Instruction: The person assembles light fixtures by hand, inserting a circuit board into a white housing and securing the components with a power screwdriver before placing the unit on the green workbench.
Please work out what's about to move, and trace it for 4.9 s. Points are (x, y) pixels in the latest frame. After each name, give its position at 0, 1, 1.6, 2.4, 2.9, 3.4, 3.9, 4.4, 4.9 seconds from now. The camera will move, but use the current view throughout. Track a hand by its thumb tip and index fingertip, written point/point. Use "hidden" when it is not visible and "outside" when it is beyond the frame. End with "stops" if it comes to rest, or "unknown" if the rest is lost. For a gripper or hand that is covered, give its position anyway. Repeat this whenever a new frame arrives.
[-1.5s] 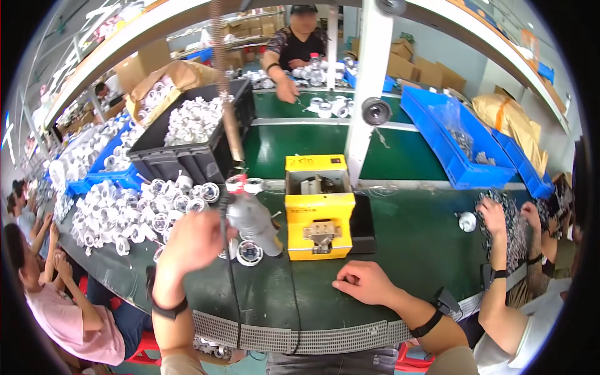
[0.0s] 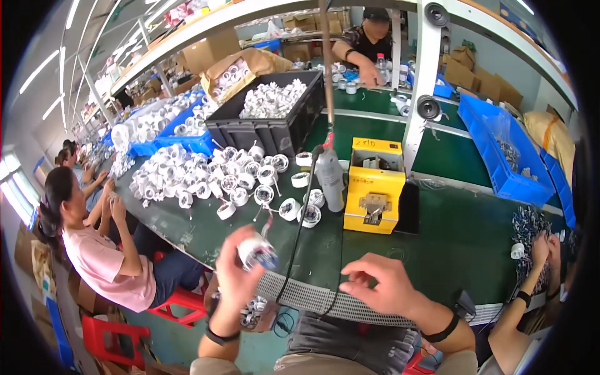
gray power screwdriver: (329, 178) (329, 178) (329, 178) (329, 178) (415, 175) (425, 174) (420, 164) (417, 174) (401, 198)
white round light housing: (256, 253) (365, 274) (368, 281) (237, 235) (342, 246) (359, 252) stops
left hand: (270, 258)/(253, 232) (352, 283)/(357, 257) (361, 289)/(363, 255) (238, 248)/(242, 224) (343, 251)/(356, 240) (364, 256)/(375, 244) (360, 254)/(369, 242) stops
right hand: (346, 287)/(349, 274) (369, 284)/(373, 272) (370, 284)/(367, 264) (331, 203)/(364, 168) (404, 179)/(410, 164) (418, 179)/(414, 161) (401, 166)/(397, 163) (400, 176)/(395, 172) (396, 208)/(386, 198)

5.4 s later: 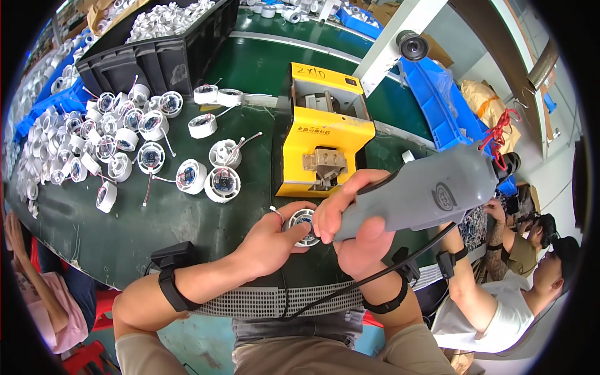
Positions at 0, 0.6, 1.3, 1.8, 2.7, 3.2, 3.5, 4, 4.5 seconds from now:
gray power screwdriver: (417, 195) (277, 125) stops
white round light housing: (305, 228) (143, 212) (99, 199) stops
white round light housing: hidden (437, 167) (382, 210) (303, 272) (346, 214) (345, 218) (347, 208) (353, 218) (344, 221)
left hand: (310, 225)/(314, 210) (138, 202)/(133, 194) (177, 245)/(174, 226) (289, 262)/(291, 230) (297, 194)/(318, 191) (312, 216)/(328, 194) (306, 211)/(324, 194) (317, 227)/(330, 183) (328, 229)/(331, 185)
right hand: (383, 227)/(347, 182) (367, 209)/(382, 167) (378, 217)/(391, 212) (298, 281)/(309, 260) (338, 233)/(338, 234) (333, 222)/(331, 230) (345, 214)/(355, 204) (337, 226)/(336, 209) (330, 220)/(335, 200)

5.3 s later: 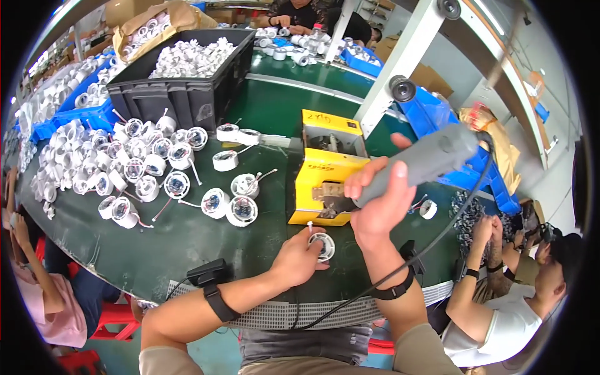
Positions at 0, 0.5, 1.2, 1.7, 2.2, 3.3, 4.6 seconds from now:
gray power screwdriver: (412, 167) (404, 161) (391, 203) (376, 215) (281, 160) stops
white round light housing: (321, 247) (317, 249) (313, 248) (291, 249) hidden (201, 219) (201, 219)
white round light housing: (427, 209) (427, 209) (427, 209) (427, 209) (415, 206) (317, 248) (311, 238)
left hand: (321, 241)/(324, 233) (317, 243)/(321, 236) (315, 242)/(319, 237) (289, 242)/(295, 234) (239, 241)/(228, 235) (312, 232)/(325, 227) (303, 233)/(313, 221)
right hand: (394, 163)/(390, 138) (378, 161)/(371, 151) (365, 212)/(357, 194) (388, 242)/(353, 198) (415, 216)/(421, 204) (337, 255)/(339, 260) (338, 248)/(335, 234)

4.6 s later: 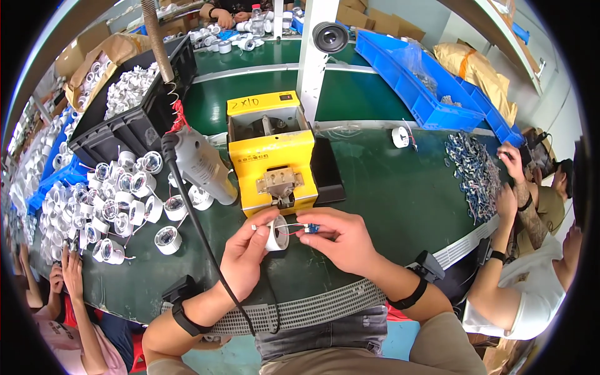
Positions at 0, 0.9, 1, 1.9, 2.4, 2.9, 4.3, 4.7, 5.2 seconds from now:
gray power screwdriver: (203, 166) (203, 166) (203, 166) (349, 137) (333, 124) (337, 179) (200, 177) stops
white round light housing: (276, 232) (291, 246) (294, 246) (291, 245) (289, 243) (288, 240) hidden hidden (134, 174)
white round light housing: (401, 137) (401, 137) (401, 137) (401, 137) (401, 137) hidden (392, 135) (291, 254) (285, 245)
left hand: (264, 229)/(275, 214) (287, 252)/(284, 208) (296, 253)/(290, 210) (288, 243)/(288, 232) (285, 241)/(285, 230) (284, 238)/(282, 230) (172, 208)/(159, 212) (274, 243)/(290, 235) (270, 235)/(289, 224)
right hand: (307, 237)/(299, 222) (296, 246)/(296, 227) (298, 245)/(296, 226) (301, 156)/(324, 105) (301, 133)/(312, 111) (303, 195)/(313, 159) (380, 148)/(399, 136) (298, 267)/(282, 232) (308, 250)/(312, 253)

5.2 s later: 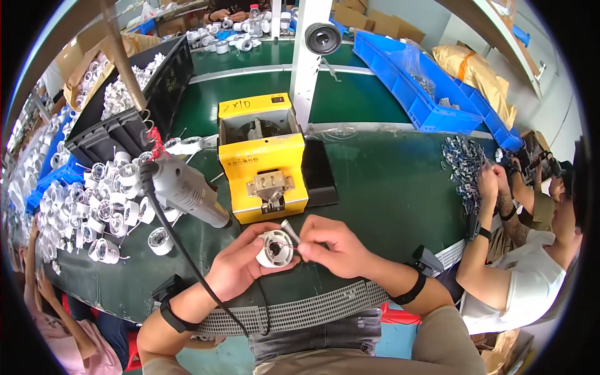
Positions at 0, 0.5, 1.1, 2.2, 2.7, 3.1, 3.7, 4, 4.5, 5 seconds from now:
gray power screwdriver: (187, 191) (187, 191) (187, 191) (187, 191) (336, 125) (327, 125) (331, 186) (334, 194) (329, 193) (300, 174)
left hand: (261, 239)/(281, 227) (276, 247)/(291, 236) (259, 245)/(271, 228) (278, 245)/(281, 230) (278, 241)/(279, 223) (278, 241)/(279, 225) (273, 237)/(278, 227) (273, 236)/(279, 228) (273, 236)/(280, 227) (173, 213)/(153, 181)
right hand: (300, 254)/(304, 257) (293, 265)/(301, 263) (299, 255)/(290, 242) (230, 220)/(242, 167) (292, 140)/(305, 112) (282, 142)/(293, 121) (275, 211)/(288, 176) (273, 217)/(286, 182) (273, 220)/(284, 188) (260, 214)/(267, 185)

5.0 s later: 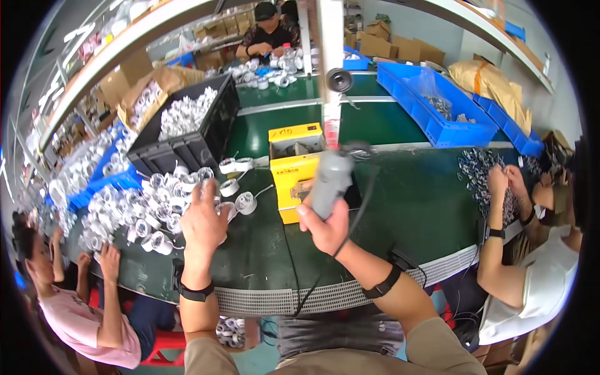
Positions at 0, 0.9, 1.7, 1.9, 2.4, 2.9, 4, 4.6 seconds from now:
gray power screwdriver: (330, 183) (299, 182) (316, 180) (309, 179) (287, 172) (271, 185) stops
white round light housing: hidden hidden hidden hidden (420, 163) (420, 163) (313, 241) (316, 241)
left hand: (229, 214)/(215, 188) (228, 197)/(224, 182) (239, 171)/(247, 160) (196, 171)/(200, 157) (183, 188)/(176, 173) (292, 244)/(298, 240) (321, 245)/(329, 232) (311, 235)/(327, 234)
right hand: (300, 208)/(305, 188) (288, 208)/(297, 190) (301, 203)/(306, 185) (294, 203)/(304, 183) (320, 205)/(337, 171) (488, 363)/outside (337, 239)/(332, 239) (326, 256)/(329, 251)

